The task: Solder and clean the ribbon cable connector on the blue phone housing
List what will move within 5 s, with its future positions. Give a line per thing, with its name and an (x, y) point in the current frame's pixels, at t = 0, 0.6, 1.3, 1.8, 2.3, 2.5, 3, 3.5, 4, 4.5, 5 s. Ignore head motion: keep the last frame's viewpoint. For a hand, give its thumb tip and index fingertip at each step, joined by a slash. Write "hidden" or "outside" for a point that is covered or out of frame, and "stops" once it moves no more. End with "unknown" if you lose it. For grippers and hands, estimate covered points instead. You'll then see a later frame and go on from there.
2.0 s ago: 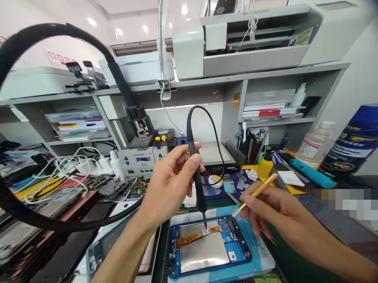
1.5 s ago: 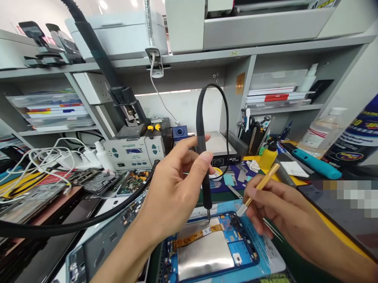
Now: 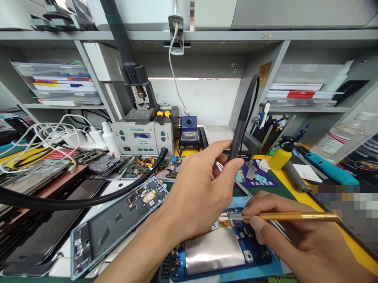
black soldering iron: (236, 149) (236, 150) (237, 151) (235, 153) (234, 154) (232, 153) stops
gold-handled precision knife: (283, 216) (285, 227) (285, 231) (286, 231) (286, 231) (288, 232) (284, 232) (285, 229) (283, 228) stops
left hand: (243, 159)/(244, 157) (243, 161)/(245, 155) (243, 162)/(251, 159) (241, 161)/(249, 158) (241, 161)/(247, 153) (240, 159)/(246, 155) (235, 157)/(242, 157) stops
right hand: (249, 224)/(246, 227) (246, 224)/(241, 228) (248, 224)/(242, 232) (249, 228)/(240, 232) (245, 227)/(242, 234) (244, 225)/(239, 233) (244, 229)/(240, 236) (244, 225)/(240, 230) (245, 225)/(242, 233) (243, 228)/(240, 234) (242, 224)/(233, 226)

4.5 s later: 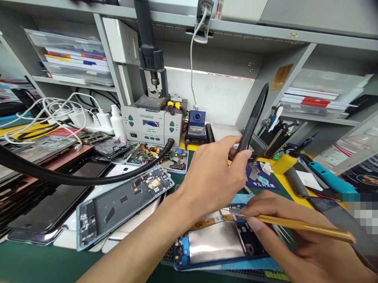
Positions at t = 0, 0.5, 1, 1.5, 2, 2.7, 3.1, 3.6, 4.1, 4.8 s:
black soldering iron: (243, 147) (244, 147) (245, 147) (242, 146) (242, 148) (239, 150) (238, 154) (247, 154) (243, 154) (251, 151)
gold-handled precision knife: (290, 223) (291, 222) (287, 222) (304, 217) (300, 213) (302, 208) (295, 211) (288, 214) (289, 216) (291, 218)
left hand: (248, 151)/(253, 155) (250, 152)/(255, 152) (252, 152)/(255, 150) (249, 150)/(250, 160) (247, 154)/(251, 142) (257, 140)/(256, 135) (253, 142)/(260, 150) (260, 146)/(260, 164) (257, 143)/(262, 153) (263, 147)/(267, 162)
right hand: (249, 221)/(248, 226) (248, 218)/(241, 218) (251, 221)/(242, 221) (259, 216)/(252, 215) (262, 213)/(256, 210) (268, 207)/(262, 215) (264, 208)/(257, 218) (257, 211)/(252, 220) (256, 213)/(251, 220) (258, 217)/(254, 224)

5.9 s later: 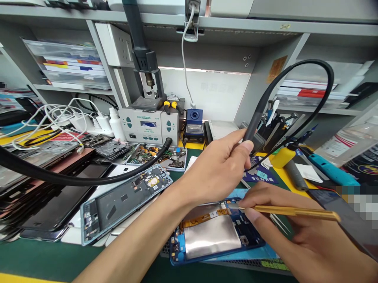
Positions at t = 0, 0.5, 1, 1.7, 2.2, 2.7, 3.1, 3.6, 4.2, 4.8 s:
black soldering iron: (245, 145) (246, 145) (247, 145) (246, 145) (252, 148) (252, 152) (252, 150) (249, 148) (247, 148) (250, 147)
gold-handled precision knife: (282, 211) (287, 214) (285, 213) (284, 215) (294, 215) (288, 211) (288, 211) (284, 214) (287, 210) (279, 210)
left hand: (255, 142)/(257, 160) (258, 144)/(262, 159) (259, 145)/(263, 157) (259, 145)/(266, 154) (266, 151)/(266, 137) (262, 157)/(268, 140) (261, 156)/(268, 141) (259, 155)/(266, 140) (256, 151)/(268, 143) (256, 153)/(262, 137)
right hand: (247, 210)/(242, 211) (249, 219)/(243, 215) (249, 222)/(244, 217) (250, 223)/(243, 217) (249, 219)/(245, 215) (248, 214)/(245, 213) (247, 215)/(243, 215) (247, 217)/(242, 217) (248, 216)/(242, 214) (245, 215)/(240, 213)

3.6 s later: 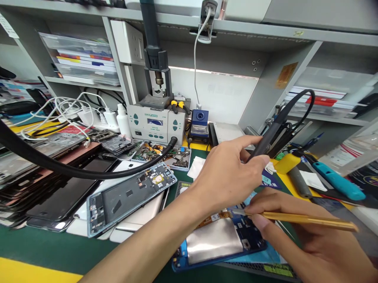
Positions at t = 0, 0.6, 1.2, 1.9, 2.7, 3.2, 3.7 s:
black soldering iron: (259, 152) (256, 151) (260, 150) (262, 152) (265, 158) stops
left hand: (269, 159)/(276, 145) (266, 155)/(278, 148) (266, 156)/(271, 141) (269, 158)/(273, 142) (271, 168)/(280, 167) (274, 171)/(279, 162) (272, 169)/(278, 163)
right hand: (254, 220)/(248, 219) (254, 218)/(249, 216) (251, 218)/(247, 216) (247, 205)/(247, 209) (254, 217)/(250, 215) (251, 218)/(247, 217) (250, 217)/(245, 216)

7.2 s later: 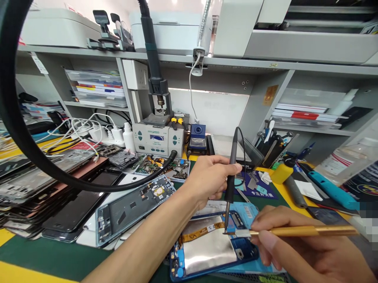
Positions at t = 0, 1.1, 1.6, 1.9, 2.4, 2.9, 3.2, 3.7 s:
left hand: (245, 166)/(234, 165) (242, 165)/(235, 169) (235, 164)/(240, 168) (236, 165)/(246, 165) (244, 167)/(254, 168) (247, 168)/(257, 170) (249, 168)/(258, 171) (245, 167)/(254, 169)

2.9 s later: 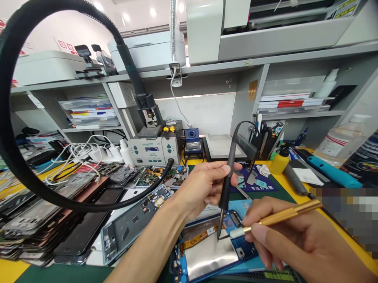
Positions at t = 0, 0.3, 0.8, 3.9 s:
left hand: (234, 167)/(244, 167) (235, 167)/(245, 168) (232, 167)/(242, 167) (227, 166)/(217, 167)

